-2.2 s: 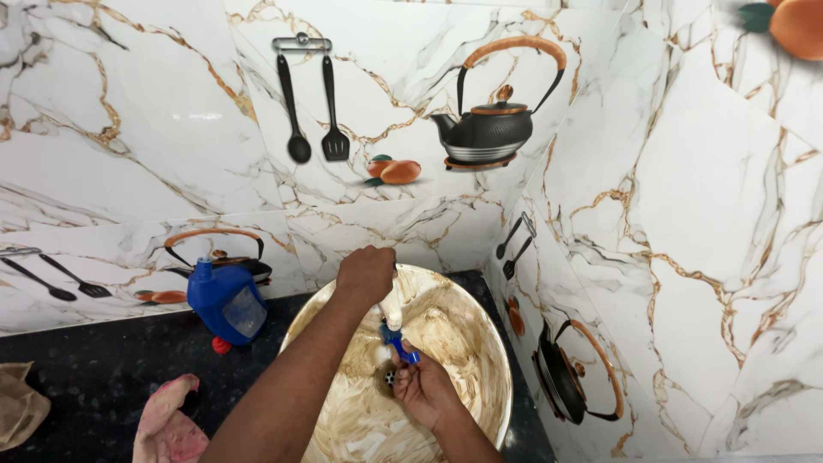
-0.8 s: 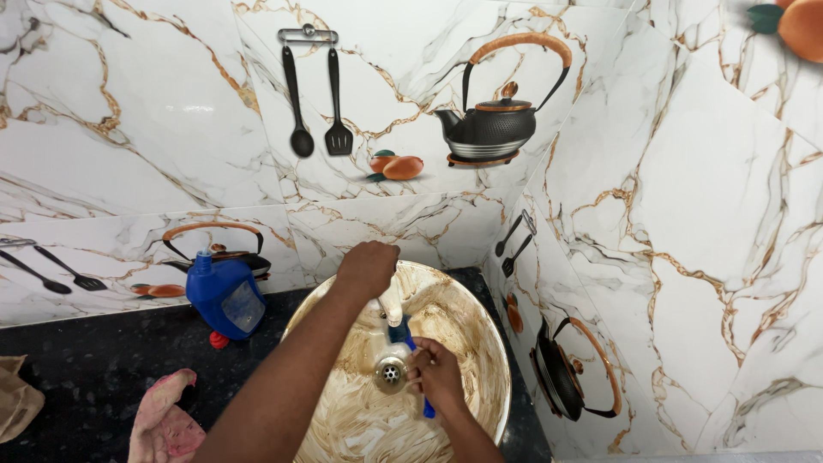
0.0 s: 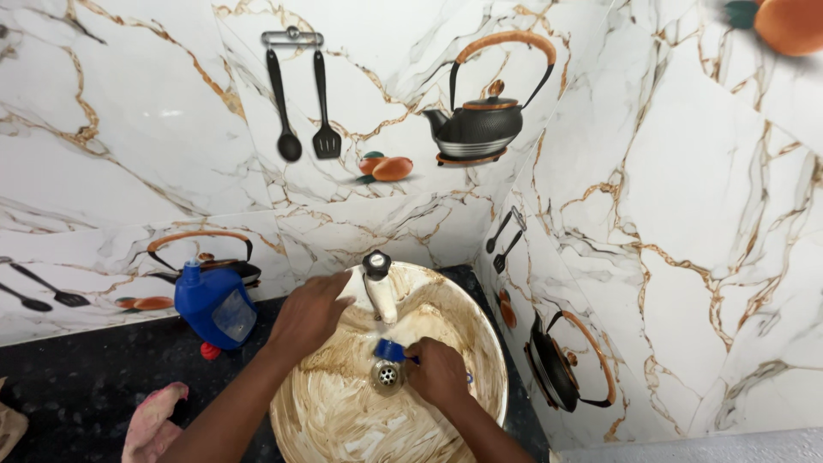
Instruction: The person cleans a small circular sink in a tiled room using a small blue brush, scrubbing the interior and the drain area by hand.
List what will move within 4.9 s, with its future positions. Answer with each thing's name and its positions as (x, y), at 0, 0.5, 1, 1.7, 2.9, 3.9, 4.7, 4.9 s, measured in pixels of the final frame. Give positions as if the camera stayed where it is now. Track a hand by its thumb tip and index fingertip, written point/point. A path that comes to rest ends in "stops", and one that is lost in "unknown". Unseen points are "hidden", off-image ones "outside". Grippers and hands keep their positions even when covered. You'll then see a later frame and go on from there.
small blue scrub brush: (404, 355) (388, 352) (426, 341) (398, 380) (402, 376) (399, 373) (412, 354) (403, 375)
left hand: (349, 298)/(346, 272) (343, 342)/(340, 310) (350, 355)/(343, 314) (348, 354)/(340, 318) stops
right hand: (408, 359)/(410, 349) (392, 359)/(390, 351) (425, 356)/(426, 345) (405, 388)/(403, 380) (405, 384)/(408, 376) (407, 373)/(400, 370) (419, 358)/(415, 354) (408, 382)/(406, 377)

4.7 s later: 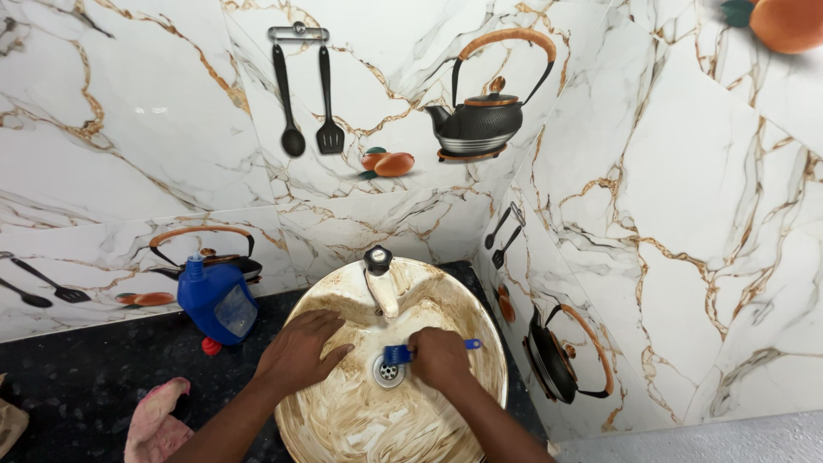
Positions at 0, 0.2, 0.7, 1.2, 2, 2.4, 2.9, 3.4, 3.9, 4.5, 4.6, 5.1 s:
small blue scrub brush: (410, 352) (401, 373) (399, 355) (398, 369) (420, 349) (428, 344) (433, 335) (430, 340) (425, 342) (403, 356) (410, 347) (413, 337)
left hand: (349, 349)/(340, 319) (349, 349)/(339, 321) (347, 350)/(339, 322) (347, 349)/(339, 322) (346, 350)/(338, 324) (345, 351)/(338, 324) (345, 350)/(337, 324) (344, 351)/(338, 325) (420, 371)/(410, 359) (389, 360)/(385, 365) (400, 355)/(397, 362) (402, 341)/(399, 345)
right hand: (417, 356)/(414, 353) (407, 380)/(404, 375) (405, 358)/(400, 354) (405, 372)/(399, 365) (427, 357)/(425, 353) (430, 348)/(431, 344) (434, 342)/(438, 337) (432, 345)/(431, 337) (425, 351)/(425, 340) (473, 304)/(471, 300) stops

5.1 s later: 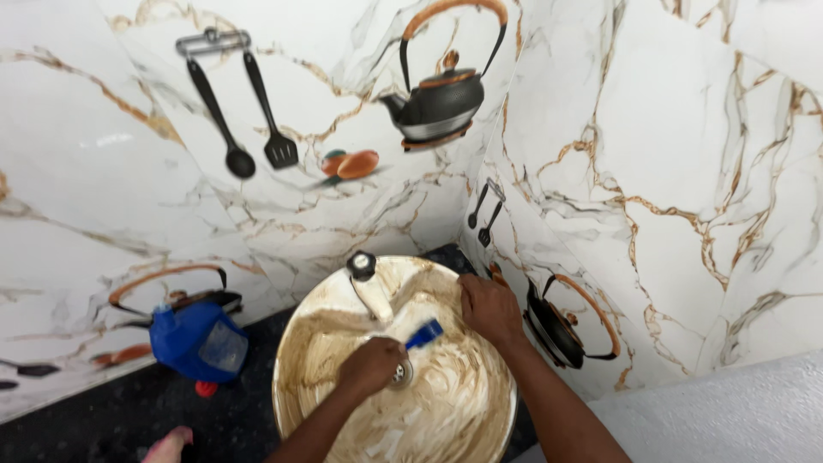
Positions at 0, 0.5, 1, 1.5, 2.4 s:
small blue scrub brush: (414, 341) (424, 325) (449, 354) (447, 338) (449, 348)
left hand: (404, 348)/(402, 351) (414, 336)/(414, 342) (440, 363)/(440, 377) (439, 348)/(439, 352) (436, 366)/(440, 381)

